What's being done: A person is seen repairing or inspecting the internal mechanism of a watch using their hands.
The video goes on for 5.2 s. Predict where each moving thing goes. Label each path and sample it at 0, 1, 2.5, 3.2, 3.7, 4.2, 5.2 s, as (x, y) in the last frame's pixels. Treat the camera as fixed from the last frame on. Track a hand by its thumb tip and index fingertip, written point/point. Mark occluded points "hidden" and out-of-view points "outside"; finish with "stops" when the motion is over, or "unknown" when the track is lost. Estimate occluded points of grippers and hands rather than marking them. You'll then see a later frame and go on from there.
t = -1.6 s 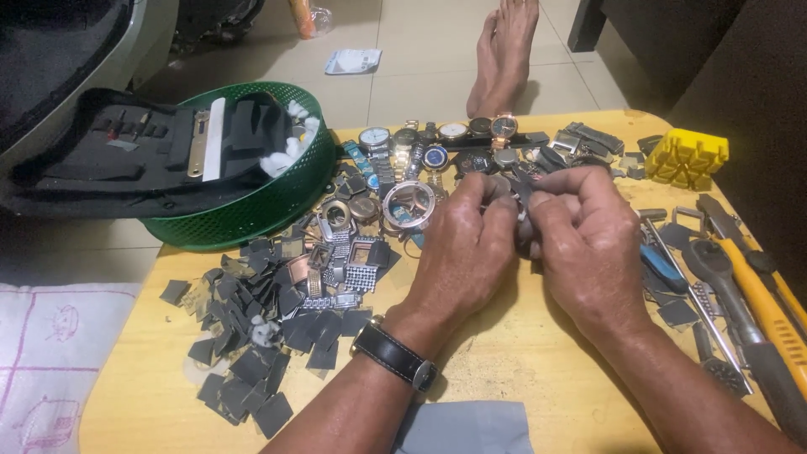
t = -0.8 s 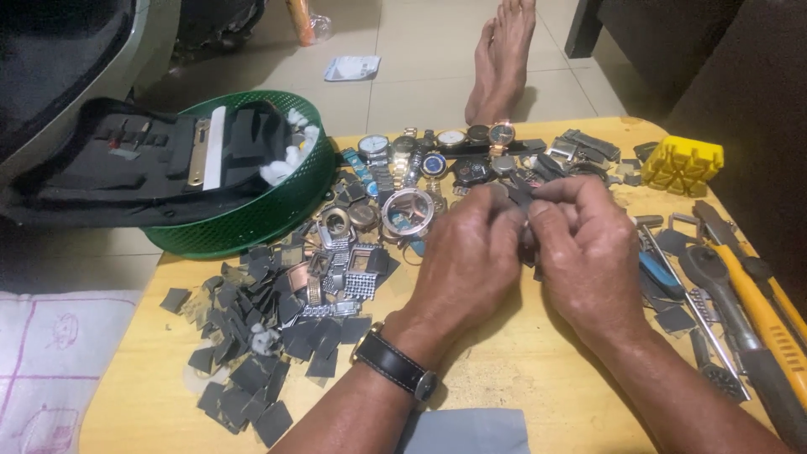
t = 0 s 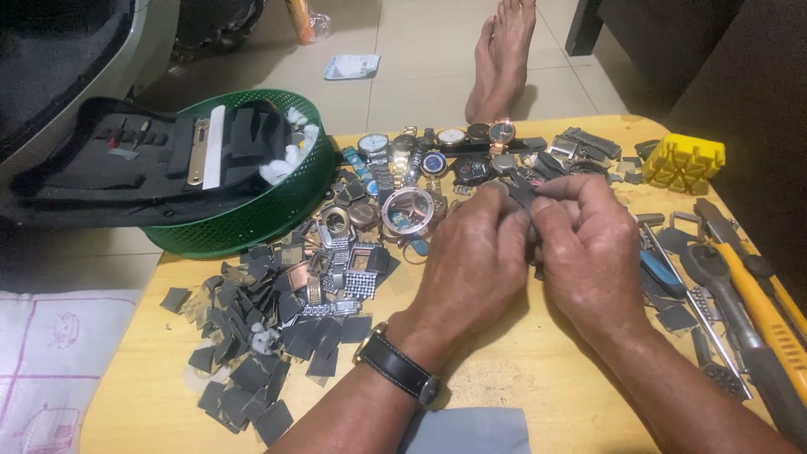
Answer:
left hand: (520, 215)/(521, 235) (519, 218)/(523, 238) (506, 212)/(516, 221) (508, 219)/(517, 222) (518, 223)/(521, 236) (509, 216)/(515, 219) (518, 219)/(525, 234)

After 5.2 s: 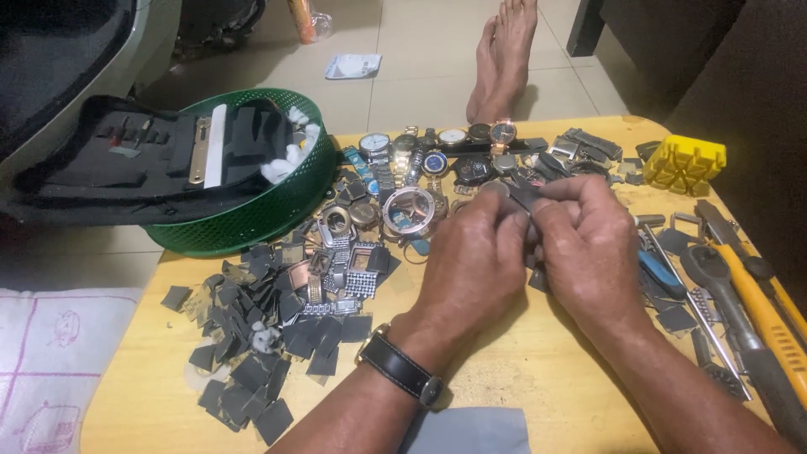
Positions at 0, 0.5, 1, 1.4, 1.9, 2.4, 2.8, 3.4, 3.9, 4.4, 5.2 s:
silver metal watch case: (530, 224) (523, 222) (519, 222) (527, 222) (526, 223) (524, 219) (518, 213) (520, 218) (509, 207) (500, 207) (510, 212)
small dark sandpaper piece: (523, 197) (521, 198) (521, 198) (527, 196) (524, 197) (529, 197) (523, 194) (525, 197) (543, 194) (521, 198) (528, 199)
left hand: (517, 219)/(525, 235) (509, 219)/(512, 225) (502, 212)/(508, 212) (513, 214)/(521, 219) (515, 213)/(522, 225) (510, 210)/(516, 202) (502, 215)/(508, 188) (510, 227)/(516, 196) (501, 203)/(510, 185) (481, 195)/(492, 175) (507, 211)/(515, 193)
right hand: (542, 210)/(540, 192) (536, 216)/(534, 199) (537, 212)/(537, 194) (542, 210)/(543, 192) (540, 209)/(540, 192) (545, 205)/(548, 189) (536, 211)/(539, 193) (537, 215)/(538, 199) (553, 203)/(558, 182) (528, 213)/(513, 201) (535, 211)/(532, 173)

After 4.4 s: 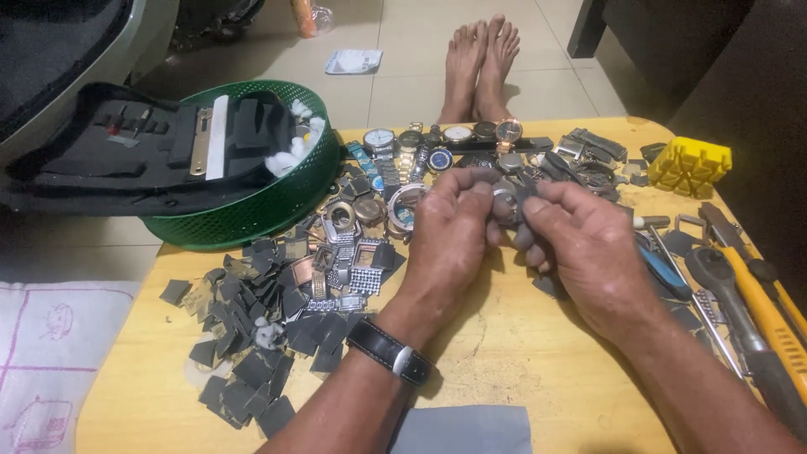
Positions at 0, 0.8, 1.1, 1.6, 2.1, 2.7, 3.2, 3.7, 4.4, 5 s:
silver metal watch case: (504, 203) (515, 208) (521, 208) (521, 215) (520, 212) (515, 208) (517, 212) (522, 215) (524, 220) (525, 221)
small dark sandpaper piece: (526, 194) (533, 196) (527, 203) (530, 202) (529, 200) (526, 210) (528, 206) (532, 211) (530, 211) (530, 197)
left hand: (486, 191)/(497, 171) (512, 207)/(520, 189) (518, 206)/(526, 183) (514, 211)/(524, 193) (513, 204)/(527, 204) (511, 207)/(515, 192) (518, 212)/(518, 189) (515, 214)/(520, 200) (515, 220)/(522, 204) (531, 230)/(521, 190)
right hand: (532, 210)/(517, 197) (540, 208)/(537, 170) (538, 207)/(531, 187) (551, 202)/(550, 192) (536, 212)/(528, 196) (537, 210)/(533, 196) (537, 205)/(535, 186) (545, 208)/(530, 191) (543, 208)/(534, 188) (547, 199)/(544, 190)

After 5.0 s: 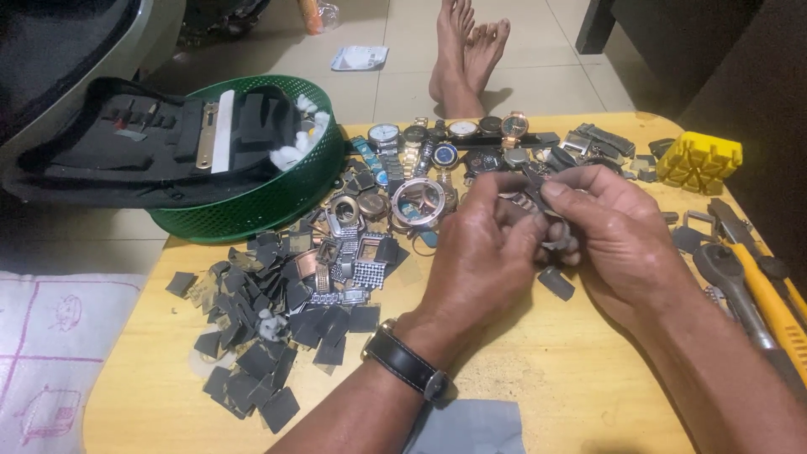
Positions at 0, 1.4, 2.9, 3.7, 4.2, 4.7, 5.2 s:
small dark sandpaper piece: (537, 190) (534, 201) (533, 193) (533, 188) (531, 188) (542, 205) (549, 205)
left hand: (539, 223)/(528, 182) (517, 203)/(514, 185) (517, 209)/(503, 179) (527, 215)/(519, 176) (526, 217)/(519, 179) (521, 208)/(523, 194) (520, 211)/(521, 195)
right hand: (555, 192)/(552, 183) (549, 203)/(540, 168) (545, 203)/(541, 177) (552, 199)/(546, 179) (552, 196)/(548, 178) (553, 200)/(527, 183) (558, 199)/(544, 189)

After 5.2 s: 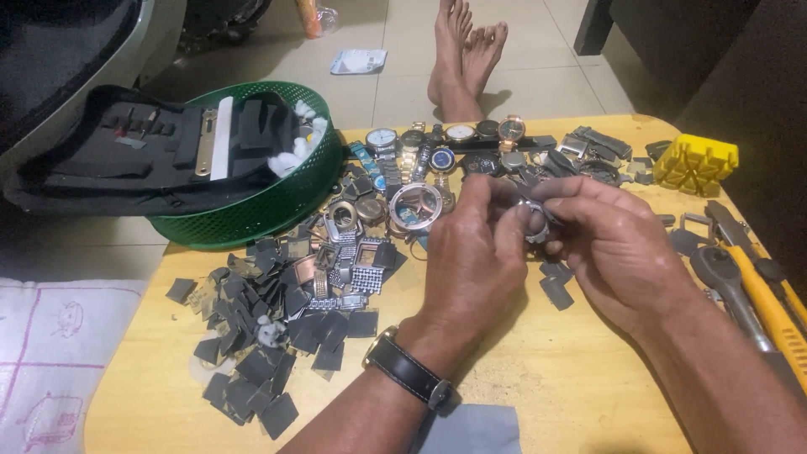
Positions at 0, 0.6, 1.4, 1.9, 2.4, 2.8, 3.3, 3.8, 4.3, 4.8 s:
silver metal watch case: (532, 219) (526, 217) (548, 228) (530, 220) (533, 219) (543, 228) (524, 214) (519, 212) (514, 210) (515, 206)
small dark sandpaper piece: (547, 209) (539, 198) (542, 196) (528, 205) (531, 192) (535, 192) (533, 198) (524, 209) (527, 206) (536, 197)
left hand: (518, 216)/(519, 200) (508, 210)/(514, 201) (535, 218)/(540, 197) (509, 212)/(523, 199) (520, 212)/(536, 213) (526, 216)/(535, 215) (504, 208)/(512, 196) (506, 207)/(507, 196) stops
right hand: (555, 203)/(542, 193) (560, 200)/(551, 182) (558, 191)/(547, 188) (541, 212)/(531, 187) (551, 194)/(544, 180) (557, 190)/(550, 184) (546, 204)/(538, 181) (539, 208)/(537, 187) (539, 212)/(538, 186) (553, 203)/(557, 179)

